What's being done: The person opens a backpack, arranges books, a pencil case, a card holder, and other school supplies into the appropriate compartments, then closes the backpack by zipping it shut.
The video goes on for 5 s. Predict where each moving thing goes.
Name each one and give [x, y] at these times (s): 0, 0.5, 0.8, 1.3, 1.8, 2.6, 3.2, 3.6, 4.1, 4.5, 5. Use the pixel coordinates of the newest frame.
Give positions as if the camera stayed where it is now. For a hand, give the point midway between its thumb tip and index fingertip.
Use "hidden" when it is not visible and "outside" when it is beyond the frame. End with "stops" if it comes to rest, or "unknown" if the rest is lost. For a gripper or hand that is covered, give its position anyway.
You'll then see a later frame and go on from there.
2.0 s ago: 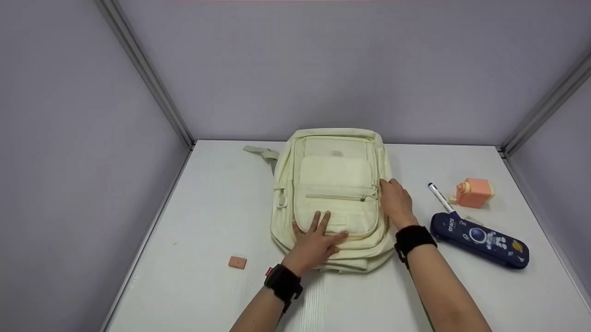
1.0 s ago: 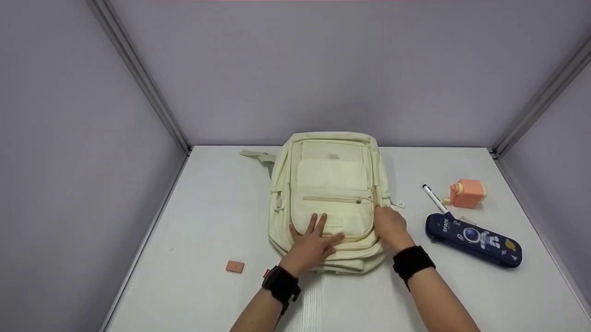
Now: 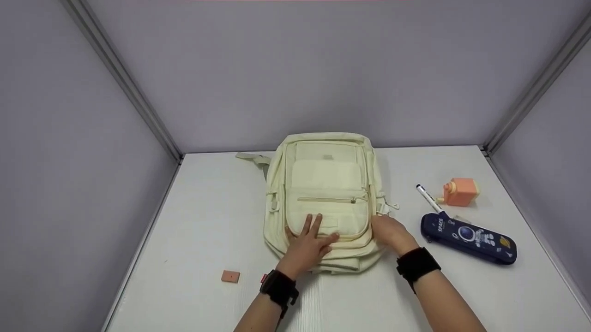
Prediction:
right hand: [376, 232] [371, 227] [376, 234] [378, 240] [367, 250] [347, 255] [335, 260] [351, 242] stops

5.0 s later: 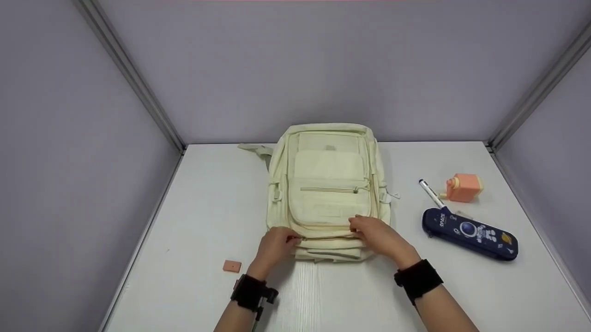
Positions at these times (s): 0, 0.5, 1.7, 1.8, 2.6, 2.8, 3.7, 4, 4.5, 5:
left hand: [300, 239] [289, 236] [281, 226] [280, 222] [274, 201] [275, 194] [278, 184] [276, 187] [291, 190] [315, 206]
right hand: [351, 234] [350, 236] [339, 243] [339, 242] unknown

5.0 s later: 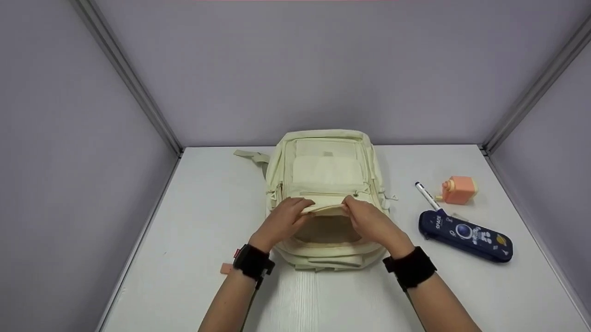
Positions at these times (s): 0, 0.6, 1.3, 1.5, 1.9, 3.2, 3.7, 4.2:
navy astronaut pencil case: [465, 236] [465, 236] [465, 236] [465, 236] [465, 236] [466, 234] [458, 238] [441, 244]
left hand: [313, 211] [304, 201] [300, 190] [301, 191] [304, 190] [293, 175] stops
right hand: [342, 211] [360, 202] [370, 187] [365, 180] [362, 180] [468, 239] [465, 241] [449, 251]

